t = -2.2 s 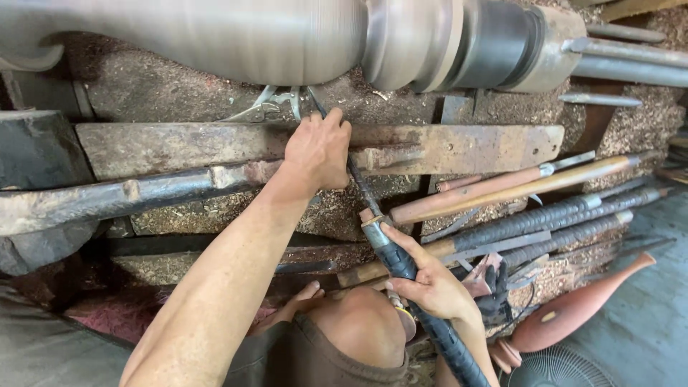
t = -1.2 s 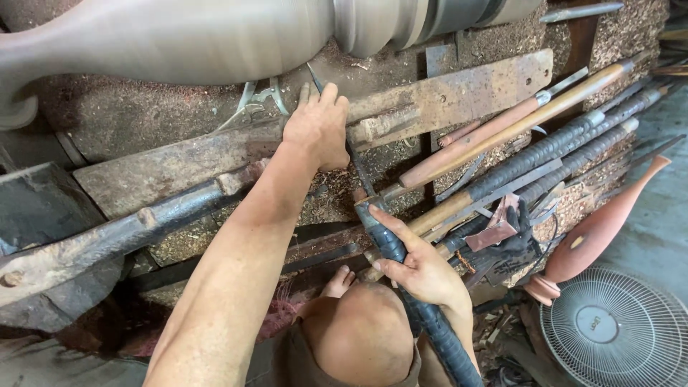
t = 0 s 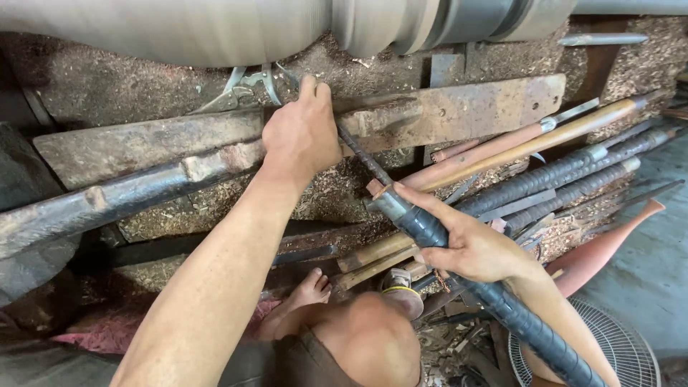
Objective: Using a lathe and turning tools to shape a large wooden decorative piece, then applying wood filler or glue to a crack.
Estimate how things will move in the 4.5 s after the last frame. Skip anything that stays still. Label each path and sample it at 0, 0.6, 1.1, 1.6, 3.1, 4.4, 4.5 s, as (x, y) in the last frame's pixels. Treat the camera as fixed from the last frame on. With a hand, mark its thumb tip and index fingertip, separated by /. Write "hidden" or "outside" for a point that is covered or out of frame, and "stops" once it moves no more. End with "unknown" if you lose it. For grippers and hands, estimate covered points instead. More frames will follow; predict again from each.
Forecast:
long turning chisel with black-wrapped handle: (421, 226) (408, 247) (384, 259) (388, 262) (403, 246) (420, 235) (416, 237)
left hand: (325, 138)/(317, 103) (329, 145)/(327, 104) (324, 147)/(330, 104) (329, 129)/(335, 111) (339, 145)/(341, 105) stops
right hand: (422, 259)/(398, 186) (404, 277)/(392, 206) (375, 288)/(374, 217) (378, 295)/(388, 217) (395, 274)/(394, 210) (418, 267)/(403, 201) (410, 265)/(400, 201)

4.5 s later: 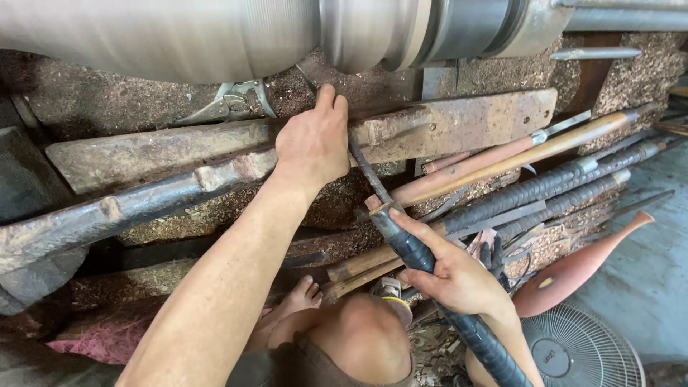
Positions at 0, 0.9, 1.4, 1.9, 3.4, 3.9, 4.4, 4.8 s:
long turning chisel with black-wrapped handle: (411, 247) (390, 257) (385, 261) (381, 265) (323, 285) (321, 269) (326, 275) (324, 275)
left hand: (333, 147)/(331, 110) (335, 146)/(339, 105) (329, 150)/(339, 105) (337, 147)/(349, 104) (296, 146)/(357, 102) (312, 136)/(322, 117) (295, 141)/(319, 119) (300, 140)/(318, 121)
right hand: (405, 275)/(395, 210) (379, 287)/(379, 226) (372, 291)/(377, 232) (367, 290)/(374, 230) (298, 338)/(336, 252) (306, 310)/(334, 239) (311, 315)/(338, 247) (312, 315)/(334, 249)

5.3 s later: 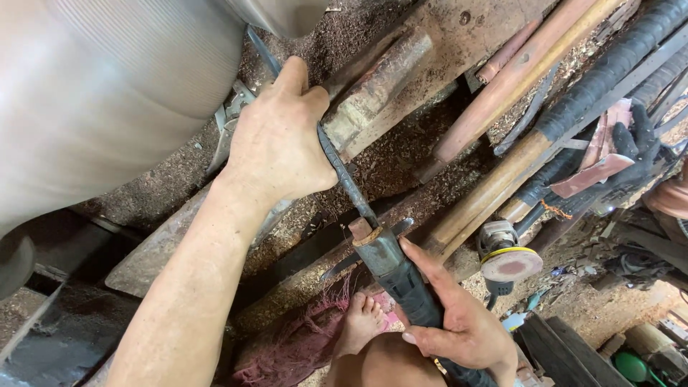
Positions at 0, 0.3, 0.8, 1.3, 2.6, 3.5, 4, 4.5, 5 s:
left hand: (301, 161)/(309, 125) (294, 165)/(307, 124) (300, 168)/(309, 122) (299, 168)/(307, 125) (294, 170)/(305, 125) (290, 170)/(302, 128) (295, 169)/(303, 131) (296, 166)/(303, 131) (299, 163)/(306, 129)

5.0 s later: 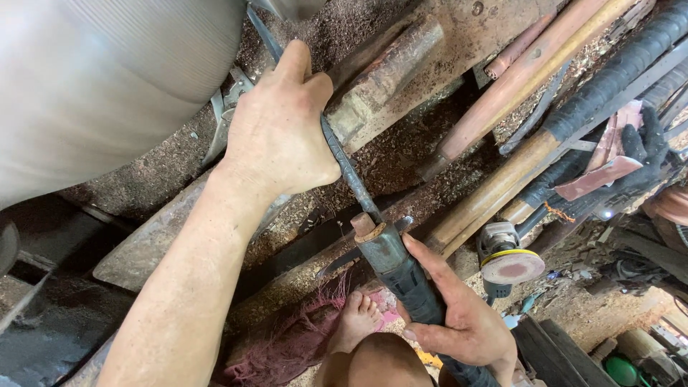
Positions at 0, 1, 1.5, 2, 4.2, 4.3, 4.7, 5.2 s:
long turning chisel with black-wrapped handle: (405, 278) (404, 280) (405, 283) (408, 285) (418, 280) (418, 278) outside outside
notched metal tool rest bar: (275, 206) (275, 206) (275, 206) (275, 206) (275, 206) (275, 206) (275, 206) (135, 185)
large vase-shaped wooden workpiece: (99, 77) (99, 77) (99, 77) (99, 77) hidden hidden outside outside
left hand: (303, 149)/(312, 114) (296, 158)/(311, 117) (293, 162)/(316, 110) (309, 163)/(329, 106) unknown
right hand: (413, 335)/(408, 243) (407, 338)/(406, 244) (406, 346)/(407, 250) (401, 351)/(410, 253) (424, 343)/(429, 264) (429, 346)/(437, 268) outside (687, 85)/outside

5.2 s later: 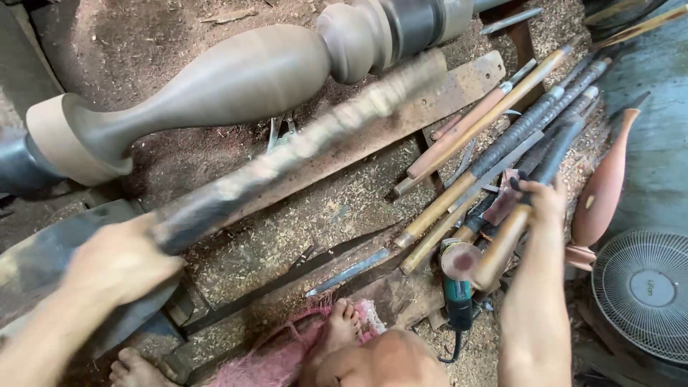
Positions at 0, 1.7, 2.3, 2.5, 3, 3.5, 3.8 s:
long turning chisel with black-wrapped handle: (550, 161) (510, 145) stops
large vase-shaped wooden workpiece: (237, 81) (237, 81) (237, 81) (237, 81) (237, 81) (205, 42) (196, 41)
left hand: (169, 264)/(151, 231) (307, 143)/(271, 137) (308, 164)/(278, 179) (310, 169)/(280, 179) (320, 164)/(298, 168) (307, 80)/(266, 68) (309, 77)/(271, 84)
right hand: (526, 185)/(537, 173) outside (392, 93)/(398, 98) (391, 94)/(395, 96) (392, 96)/(396, 94) (389, 90)/(392, 84) (393, 89)/(395, 85)

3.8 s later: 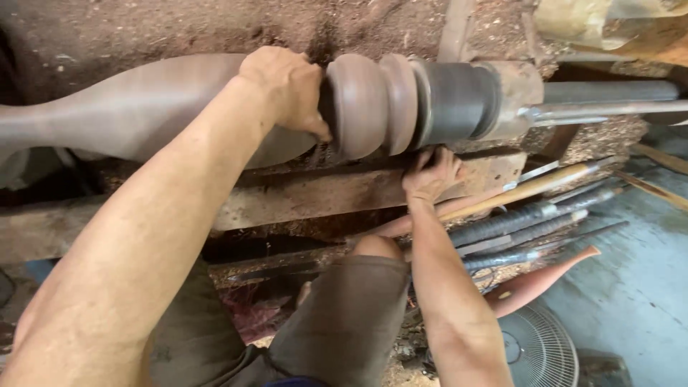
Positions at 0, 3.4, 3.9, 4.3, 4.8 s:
large vase-shaped wooden workpiece: (177, 108) (279, 104) (273, 97) (295, 102) (242, 111)
left hand: (328, 143)/(285, 110) (283, 143)/(283, 61) (286, 133)/(306, 71) (299, 135)/(303, 68) (280, 166)/(307, 119)

